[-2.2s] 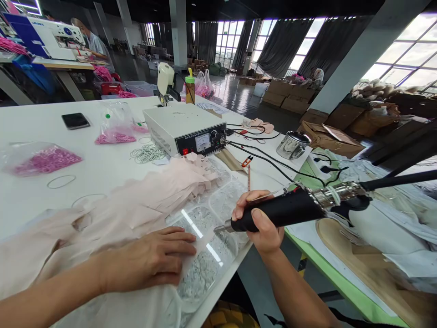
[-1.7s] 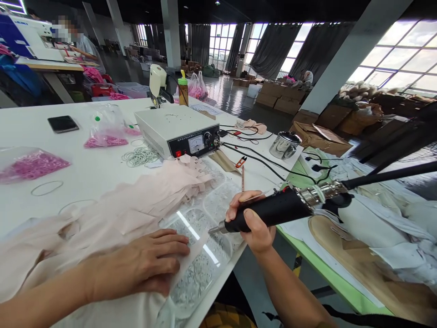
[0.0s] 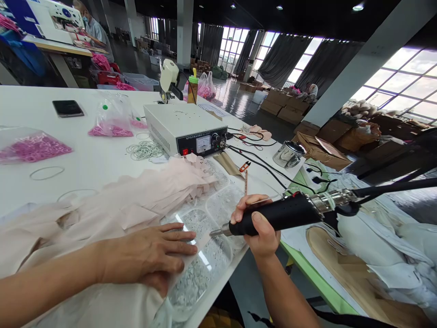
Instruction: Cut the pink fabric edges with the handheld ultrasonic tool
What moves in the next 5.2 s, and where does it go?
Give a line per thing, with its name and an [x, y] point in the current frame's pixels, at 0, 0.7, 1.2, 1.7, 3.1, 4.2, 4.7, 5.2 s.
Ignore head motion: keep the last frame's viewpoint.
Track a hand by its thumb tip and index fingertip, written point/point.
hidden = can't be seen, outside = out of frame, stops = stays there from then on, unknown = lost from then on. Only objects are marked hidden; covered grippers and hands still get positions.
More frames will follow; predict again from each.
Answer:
black handheld ultrasonic cutter: [287, 212] [288, 212] [286, 211] [286, 212] [292, 226] [284, 236] stops
left hand: [173, 282]/[171, 275] [175, 283]/[170, 275] [174, 293]/[172, 279] [175, 299]/[173, 282] stops
right hand: [254, 213]/[251, 206] [254, 212]/[251, 205] [254, 212]/[250, 204] [256, 211]/[251, 204] [257, 224]/[252, 215] [252, 243]/[244, 227] stops

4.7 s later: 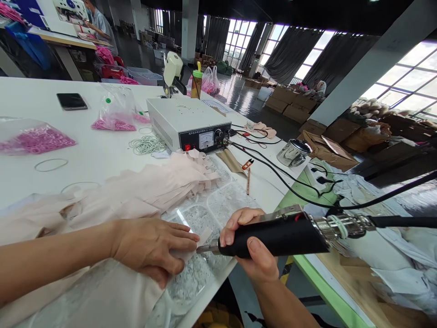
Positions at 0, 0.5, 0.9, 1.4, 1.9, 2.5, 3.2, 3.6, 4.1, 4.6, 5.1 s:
black handheld ultrasonic cutter: [287, 235] [287, 236] [288, 237] [286, 237] [280, 240] [271, 247] [268, 250] [266, 254] [264, 265] [257, 273] [249, 278]
pale pink fabric piece: [128, 292] [128, 292] [129, 293] [128, 293] [128, 295] [119, 303] [113, 316] [110, 321] outside outside outside
left hand: [172, 291]/[173, 273] [172, 291]/[172, 275] [173, 290]/[172, 276] [172, 294]/[171, 276] [172, 290]/[172, 277] [169, 295]/[172, 279] [169, 295]/[176, 279] [168, 295]/[176, 284] [169, 295]/[173, 282] [170, 302]/[171, 288] [170, 297]/[171, 287]
right hand: [251, 240]/[244, 226] [251, 242]/[243, 226] [252, 241]/[245, 227] [248, 241]/[243, 232] [243, 248]/[237, 234] [236, 254]/[229, 241] [232, 256]/[226, 245] [232, 260]/[224, 247] [226, 272]/[218, 257] [221, 279]/[211, 265] [209, 289]/[203, 276]

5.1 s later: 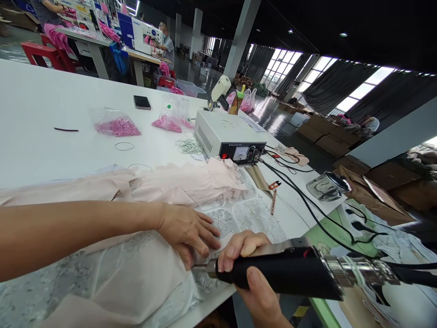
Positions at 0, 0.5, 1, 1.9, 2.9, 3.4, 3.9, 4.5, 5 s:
black handheld ultrasonic cutter: [292, 270] [335, 259] [312, 248] [299, 237] [296, 237] [298, 237] [296, 237] stops
pale pink fabric piece: [147, 280] [193, 255] [195, 261] [200, 273] [200, 262] [201, 262] [201, 262] [202, 270] [203, 270]
left hand: [196, 276]/[197, 269] [201, 278]/[212, 266] unknown
right hand: [254, 268]/[247, 258] [308, 252]/[297, 238] [293, 240]/[284, 230] [282, 232]/[273, 223] [277, 234]/[269, 223] [276, 234]/[267, 222] [276, 231]/[265, 222] [273, 233]/[263, 223] [272, 234]/[262, 223]

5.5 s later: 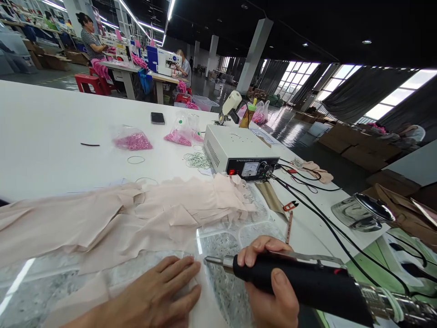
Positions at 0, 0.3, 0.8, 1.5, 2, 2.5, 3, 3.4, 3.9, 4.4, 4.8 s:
black handheld ultrasonic cutter: [307, 284] [300, 282] [295, 278] [296, 276] [306, 276] [307, 278] [304, 272] [312, 274] [313, 274] [318, 277] [329, 287]
pale pink fabric piece: [198, 310] [199, 310] [200, 309] [201, 308] [201, 310] [202, 312] [201, 313] [202, 315] [203, 316] [201, 319] [202, 321]
left hand: [181, 312]/[202, 294] [183, 314]/[201, 292] [183, 311]/[202, 291] [182, 309]/[201, 292] [181, 311]/[202, 292] [185, 310]/[204, 290] [183, 310]/[205, 294] [183, 311]/[205, 296] [185, 311]/[205, 295] [180, 314]/[202, 297] [171, 299]/[202, 295]
right hand: [279, 267]/[270, 252] [272, 266]/[263, 249] [264, 263]/[259, 253] [265, 262]/[258, 250] [272, 262]/[264, 251] [270, 263]/[265, 250] [270, 259]/[264, 247] [279, 262]/[271, 251] [282, 266]/[271, 254] [285, 269]/[276, 258] [291, 279]/[281, 265]

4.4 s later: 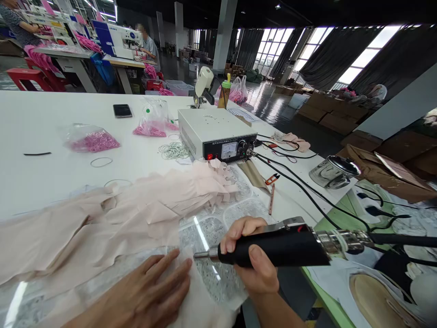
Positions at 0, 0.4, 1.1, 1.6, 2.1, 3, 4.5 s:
black handheld ultrasonic cutter: [284, 247] [294, 254] [298, 254] [324, 295] [344, 310] hidden [341, 324]
pale pink fabric piece: [191, 305] [192, 307] [190, 300] [191, 310] [192, 295] [194, 295] [194, 302]
left hand: [170, 307]/[190, 286] [158, 297]/[190, 284] [168, 298]/[190, 281] [170, 293]/[195, 280] [183, 294]/[198, 268] [182, 295]/[198, 268] [183, 314]/[202, 278]
right hand: [254, 246]/[247, 237] [260, 255]/[252, 243] [268, 254]/[258, 242] [295, 308]/[274, 282] [309, 314]/[284, 280] unknown

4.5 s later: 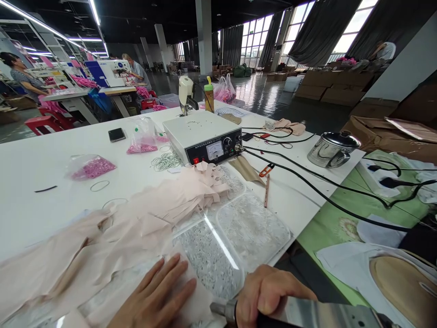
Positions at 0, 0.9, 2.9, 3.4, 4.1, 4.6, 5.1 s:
black handheld ultrasonic cutter: [307, 318] [274, 274] [342, 291] [351, 294] [357, 303] [346, 297] [339, 291]
pale pink fabric piece: [191, 310] [193, 310] [180, 287] [188, 283] [192, 285] stops
left hand: [182, 324]/[197, 285] outside/[198, 286] [181, 313]/[193, 271] [190, 318]/[198, 280] outside/[216, 290] [218, 324]/[229, 279] [216, 324]/[223, 278]
right hand: [287, 318]/[267, 311] [236, 275]/[229, 254] [306, 296]/[286, 272] [309, 294]/[290, 267] [303, 312]/[298, 284] [305, 282]/[300, 284] [310, 286]/[283, 285]

